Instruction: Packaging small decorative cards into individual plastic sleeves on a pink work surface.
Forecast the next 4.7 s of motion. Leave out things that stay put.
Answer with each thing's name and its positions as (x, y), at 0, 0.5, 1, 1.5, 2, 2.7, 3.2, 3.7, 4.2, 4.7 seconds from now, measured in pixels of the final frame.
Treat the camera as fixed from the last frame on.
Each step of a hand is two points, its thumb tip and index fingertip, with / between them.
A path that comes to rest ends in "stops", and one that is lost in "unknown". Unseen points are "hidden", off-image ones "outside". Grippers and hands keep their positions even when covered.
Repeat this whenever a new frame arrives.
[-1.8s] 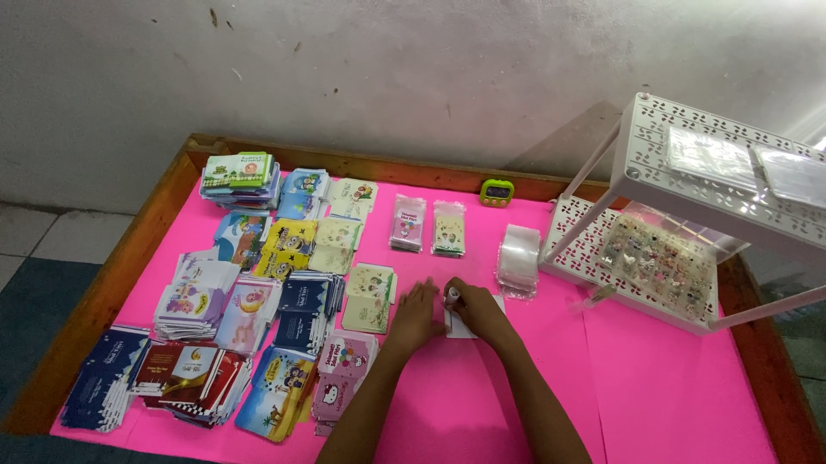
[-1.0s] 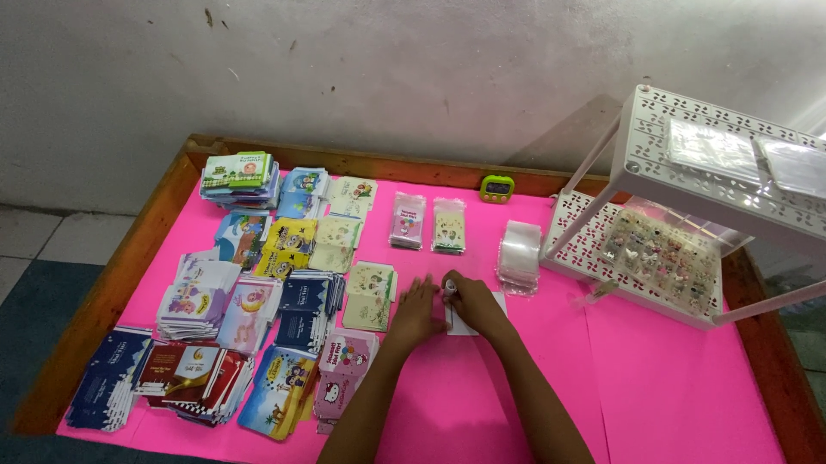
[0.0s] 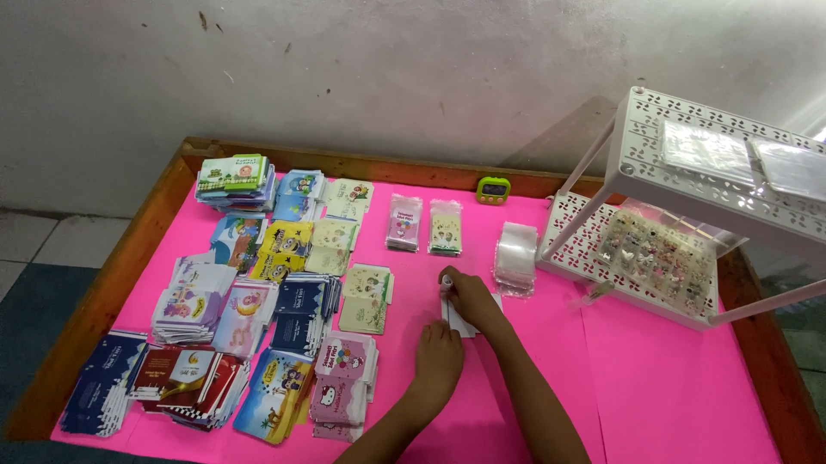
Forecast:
small glue stick: (445, 282) (445, 285) (444, 296) (446, 302) (447, 311) (449, 306) (448, 308) (447, 297) stops
left hand: (451, 350)/(447, 339) (451, 352)/(448, 329) (452, 358)/(451, 332) (446, 360)/(448, 344) (448, 365)/(449, 340) stops
right hand: (449, 292)/(443, 285) (450, 294)/(442, 288) (452, 305)/(442, 301) (455, 311)/(444, 308) (456, 320)/(445, 318) (457, 317)/(448, 316) (457, 319)/(448, 318) (449, 305)/(443, 302) (449, 301)/(444, 297) (451, 307)/(445, 305)

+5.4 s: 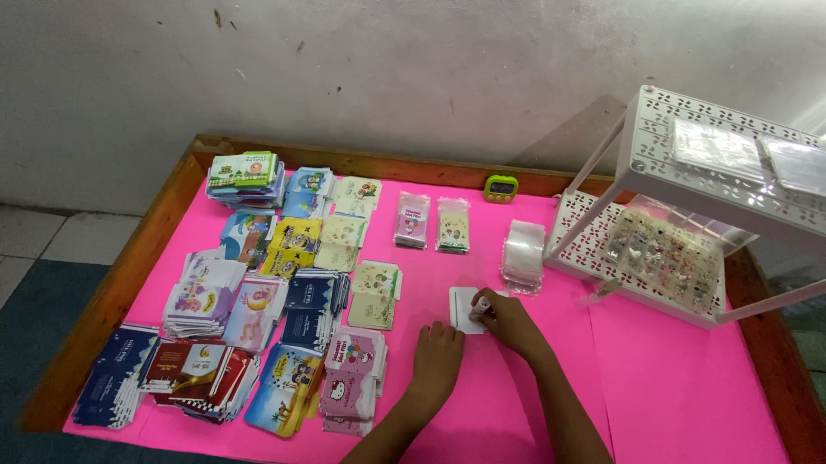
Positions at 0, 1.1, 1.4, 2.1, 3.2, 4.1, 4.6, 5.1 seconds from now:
small glue stick: (479, 308) (501, 311) (508, 303) (512, 303) (482, 315) (493, 315) (466, 319) (462, 320)
left hand: (447, 354)/(455, 343) (475, 335)/(457, 323) (478, 334)/(460, 321) (458, 321)/(459, 319) (456, 325)/(462, 320) (456, 325)/(460, 322) (457, 320)/(464, 324) (449, 315)/(455, 317)
right hand: (479, 317)/(475, 309) (491, 320)/(495, 307) (497, 306)/(504, 299) (500, 303)/(506, 298) (480, 327)/(479, 314) (487, 324)/(487, 315) (463, 328)/(459, 317) (461, 331)/(455, 319)

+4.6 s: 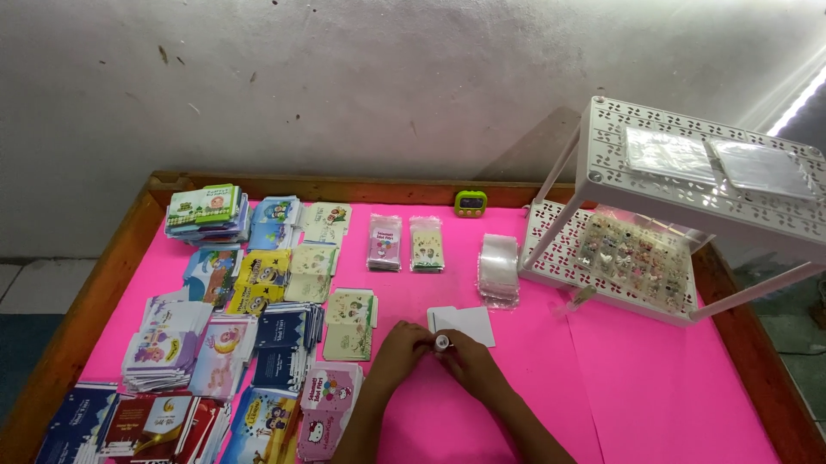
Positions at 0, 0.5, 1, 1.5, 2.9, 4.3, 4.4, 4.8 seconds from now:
small glue stick: (441, 343) (437, 344) (464, 335) (461, 338) (429, 308) (552, 291) stops
left hand: (432, 344)/(440, 347) (424, 340)/(430, 341) (435, 349)/(435, 345) (435, 349)/(435, 346) (445, 372)/(442, 365) (444, 375)/(444, 353) (441, 371)/(444, 365) (439, 372)/(444, 367)
right hand: (439, 353)/(434, 341) (438, 356)/(430, 344) (461, 347)/(457, 334) (458, 348)/(457, 340) (427, 315)/(426, 305) (543, 295)/(549, 278) (545, 295)/(551, 276) (497, 338)/(488, 324)

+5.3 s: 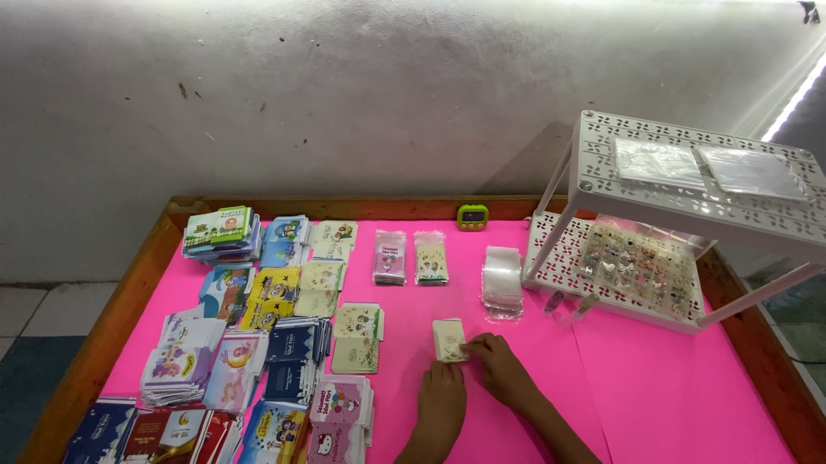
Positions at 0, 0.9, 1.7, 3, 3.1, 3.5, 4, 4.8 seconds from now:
left hand: (451, 387)/(450, 374) (444, 381)/(447, 359) (445, 384)/(447, 355) (441, 373)/(449, 357) (446, 360)/(452, 340) (449, 349)/(455, 326) stops
right hand: (472, 365)/(462, 346) (469, 354)/(462, 327) (475, 350)/(462, 322) (478, 345)/(464, 322) (477, 344)/(464, 323) (478, 349)/(461, 324) (476, 362)/(467, 348) (473, 361)/(466, 349)

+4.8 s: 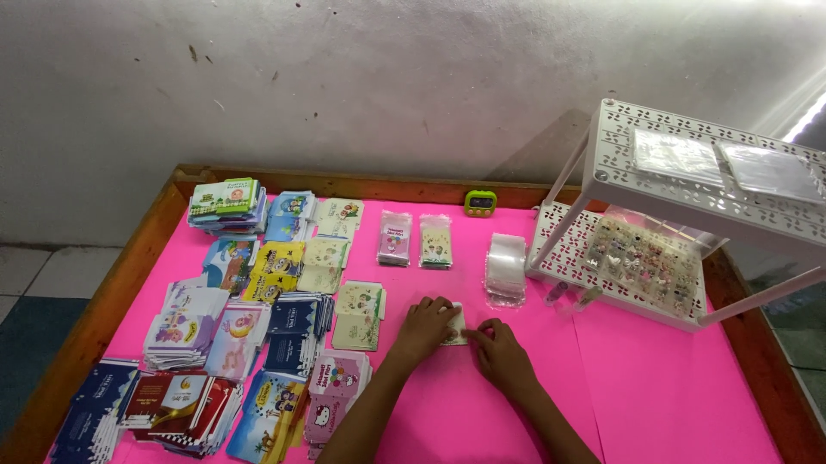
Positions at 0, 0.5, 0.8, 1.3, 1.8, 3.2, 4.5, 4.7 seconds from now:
right hand: (472, 344)/(465, 331) (478, 352)/(466, 344) (479, 331)/(462, 323) (468, 339)/(463, 324) (470, 362)/(466, 344) (468, 323)/(461, 316) (477, 332)/(465, 329) (471, 317)/(461, 310)

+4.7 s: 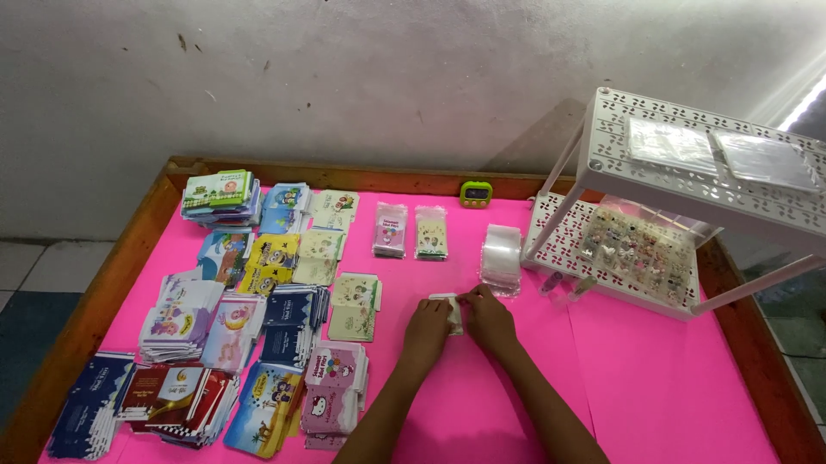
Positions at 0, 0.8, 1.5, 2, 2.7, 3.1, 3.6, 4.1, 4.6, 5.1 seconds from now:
left hand: (451, 325)/(449, 309) (452, 347)/(453, 320) (436, 325)/(442, 316) (434, 331)/(440, 316) (438, 331)/(448, 322) stops
right hand: (468, 308)/(459, 302) (472, 338)/(464, 332) (457, 315)/(456, 299) (461, 330)/(458, 306) (461, 327)/(462, 318) (465, 341)/(466, 333) (460, 341)/(466, 340) (464, 321)/(465, 321) (460, 311)/(465, 312) (465, 327)/(467, 327)

